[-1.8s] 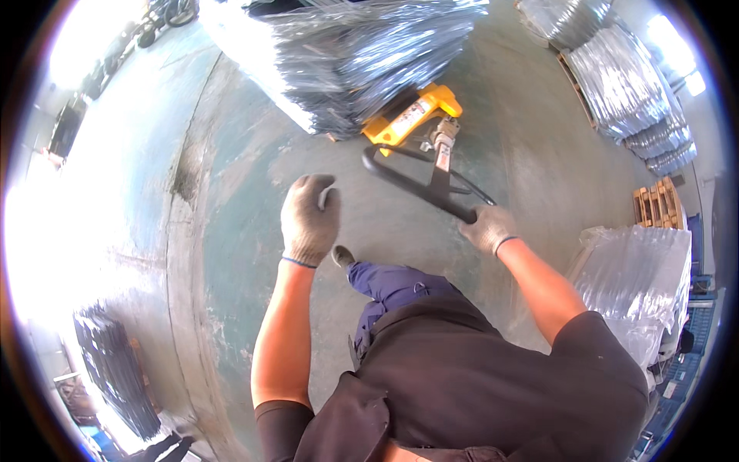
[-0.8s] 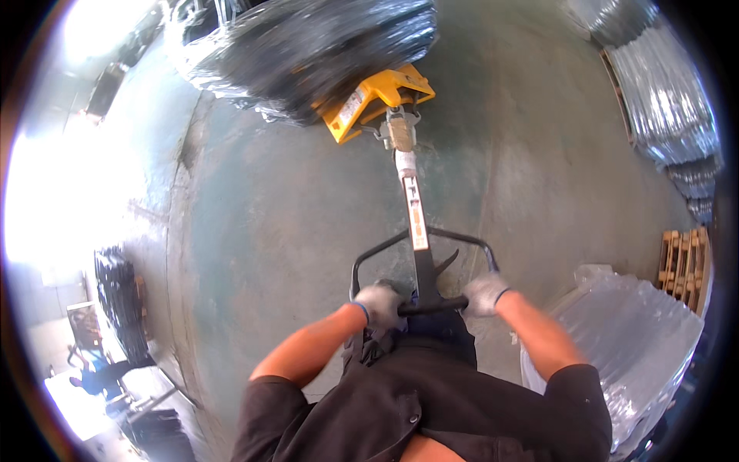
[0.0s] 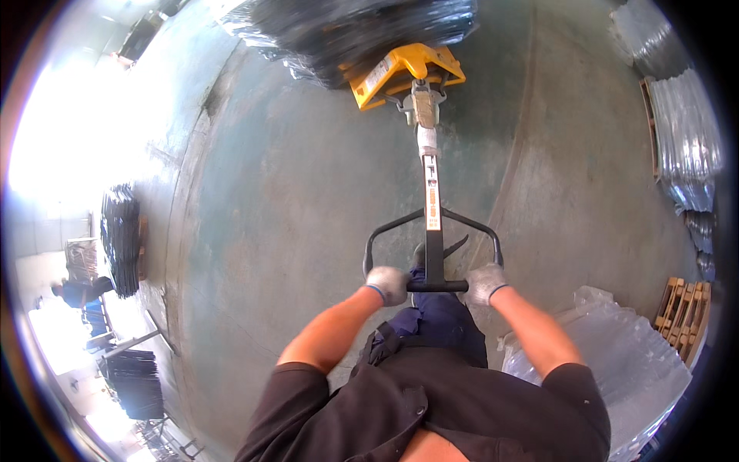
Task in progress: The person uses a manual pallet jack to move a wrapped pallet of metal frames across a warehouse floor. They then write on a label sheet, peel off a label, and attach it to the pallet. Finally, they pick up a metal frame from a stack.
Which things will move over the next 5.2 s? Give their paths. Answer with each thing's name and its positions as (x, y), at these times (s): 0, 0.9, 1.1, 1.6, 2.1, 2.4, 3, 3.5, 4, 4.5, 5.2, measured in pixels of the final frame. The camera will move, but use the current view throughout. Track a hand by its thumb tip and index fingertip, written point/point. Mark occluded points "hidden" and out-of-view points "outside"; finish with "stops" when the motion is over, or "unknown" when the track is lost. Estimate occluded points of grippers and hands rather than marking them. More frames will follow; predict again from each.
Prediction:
yellow manual pallet jack: (423, 95) (448, 91) (484, 68) outside outside outside outside outside outside outside outside
wrapped pallet of metal frames: (352, 29) outside outside outside outside outside outside outside outside outside outside
left hand: (400, 291)/(403, 286) (432, 277)/(429, 273) (455, 201)/(452, 198) outside outside outside outside outside (226, 9)/(219, 0) (184, 20)/(183, 18) (187, 18)/(185, 18)
right hand: (472, 292)/(476, 285) (509, 270)/(507, 263) (549, 187)/(550, 180) outside outside outside outside outside outside outside outside

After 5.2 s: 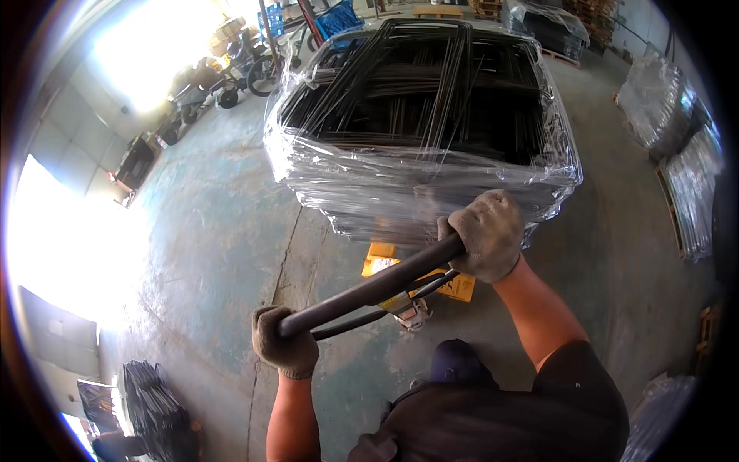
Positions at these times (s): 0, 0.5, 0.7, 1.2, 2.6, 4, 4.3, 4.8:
yellow manual pallet jack: (410, 295) (373, 284) (362, 272) (341, 287) (333, 292) (390, 238) (397, 235) (400, 231)
wrapped pallet of metal frames: (421, 133) (407, 143) (405, 146) (392, 157) (383, 157) (412, 126) stops
left hand: (290, 312)/(288, 315) (256, 280)/(256, 283) (254, 260)/(253, 264) (260, 236)/(258, 239) (297, 199)/(296, 202) (343, 178)/(343, 181) (353, 192)/(353, 192) (350, 189)/(348, 191)
right hand: (447, 227)/(459, 226) (396, 254)/(405, 254) (374, 277)/(380, 270) (363, 281)/(365, 275) (366, 293)/(367, 294) (408, 225)/(409, 222) (426, 211)/(428, 206) (425, 203)/(428, 196)

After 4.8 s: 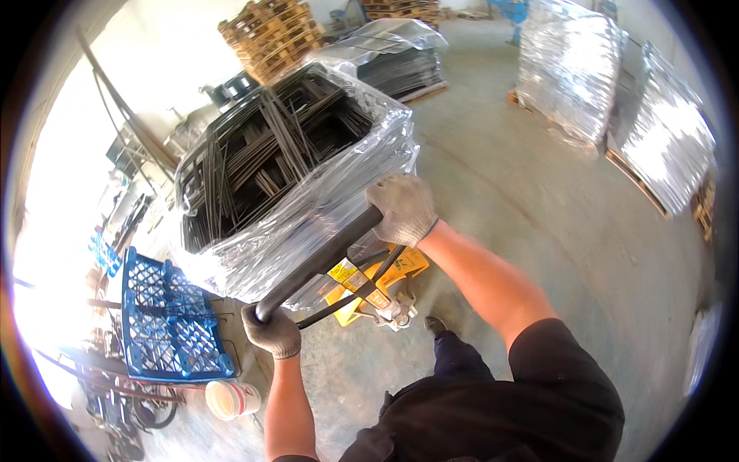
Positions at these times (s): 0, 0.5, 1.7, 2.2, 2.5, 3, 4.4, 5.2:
yellow manual pallet jack: (381, 295) (392, 271) (367, 232) (365, 230) (365, 230) (364, 227) (362, 234) (360, 236)
wrapped pallet of metal frames: (294, 185) (316, 154) (309, 130) stops
left hand: (267, 304)/(267, 307) (260, 287)/(261, 294) (334, 338)/(333, 336) (368, 333)/(366, 332) (365, 334)/(364, 333) (349, 343)/(348, 343) (378, 370)/(376, 368) (379, 372)/(377, 370)
right hand: (381, 216)/(378, 201) (371, 202)/(364, 187) (431, 281)/(431, 270) (454, 278)/(423, 264) (451, 280)/(411, 274) (438, 292)/(417, 288) (446, 319)/(434, 314) (443, 325)/(432, 317)

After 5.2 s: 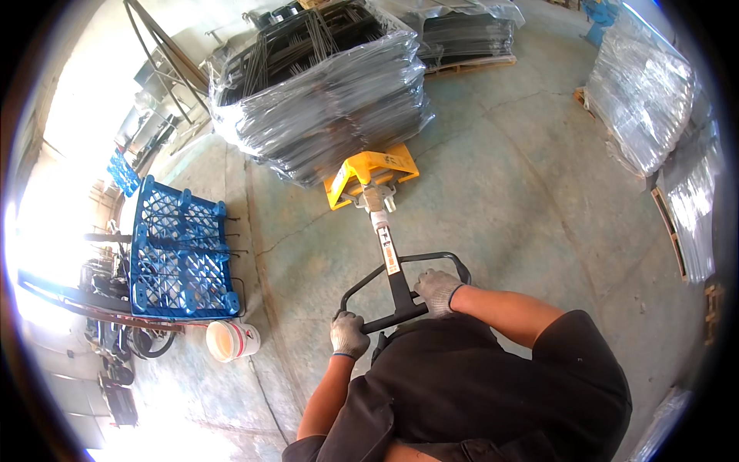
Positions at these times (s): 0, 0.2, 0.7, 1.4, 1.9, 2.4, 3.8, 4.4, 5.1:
yellow manual pallet jack: (372, 193) (373, 193) (373, 193) (379, 208) (395, 265) (453, 312) outside outside outside
left hand: (361, 332)/(361, 329) (363, 332)/(363, 330) (370, 327)/(369, 325) (379, 341)/(380, 331) (410, 417)/(405, 408) (478, 458)/(472, 454) outside outside outside
right hand: (433, 306)/(425, 294) (429, 309)/(425, 295) (447, 296)/(444, 285) (457, 313)/(461, 302) (463, 363)/(460, 340) (494, 404)/(477, 377) outside outside outside

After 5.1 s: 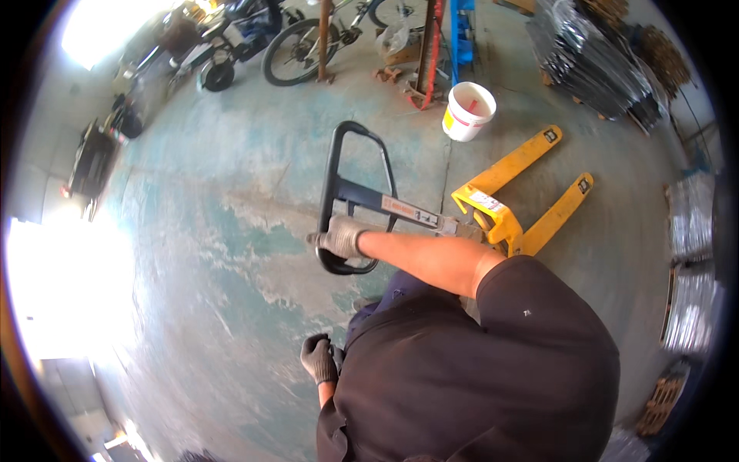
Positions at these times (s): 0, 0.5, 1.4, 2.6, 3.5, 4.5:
yellow manual pallet jack: (479, 225) (383, 213) (250, 157) (188, 144) hidden hidden
left hand: (325, 344)/(325, 337) (276, 311)/(277, 305) (173, 258)/(176, 256) (131, 189)/(135, 190) (107, 186)/(109, 188) (94, 182)/(95, 184)
right hand: (306, 244)/(330, 242) (236, 222)/(258, 225) (200, 101)/(214, 105) (195, 119)/(202, 120) (152, 149)/(155, 149) (128, 166)/(130, 167)

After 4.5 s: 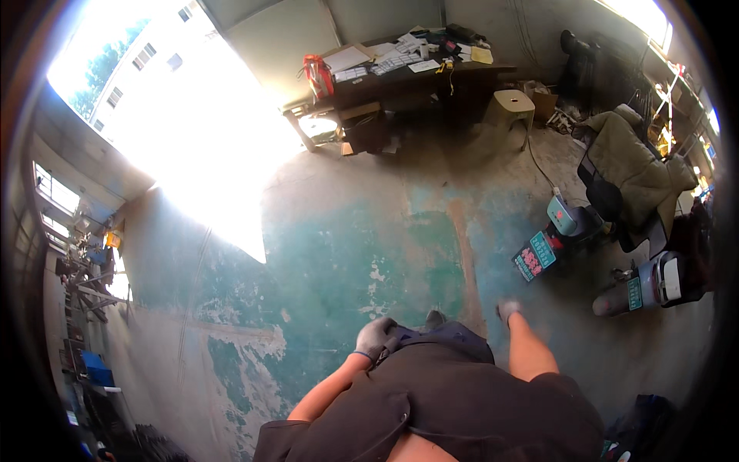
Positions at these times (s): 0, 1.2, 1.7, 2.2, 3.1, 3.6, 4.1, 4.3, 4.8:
black marker pen: hidden (351, 73) (355, 74) (357, 59) (360, 52) (356, 66) (345, 82) (351, 80) (383, 68)
sheet of blue-bordered labels: (350, 74) (350, 74) (350, 74) (350, 74) (350, 74) (350, 74) (331, 92) (336, 89) (368, 81)
left hand: (385, 332)/(385, 328) (337, 114)/(336, 117) (332, 93)/(332, 95) (346, 63)/(347, 67) (349, 74)/(349, 77) (342, 97)/(341, 98) (335, 100)/(335, 102) (333, 95)/(333, 100) (344, 86)/(344, 86)
right hand: (486, 308)/(487, 311) (370, 94)/(374, 98) (353, 83)/(360, 88) (364, 69)/(363, 75) (358, 57)/(358, 63) (353, 73)/(358, 77) (346, 91)/(349, 92) (351, 89)/(354, 88) (381, 78)/(387, 78)

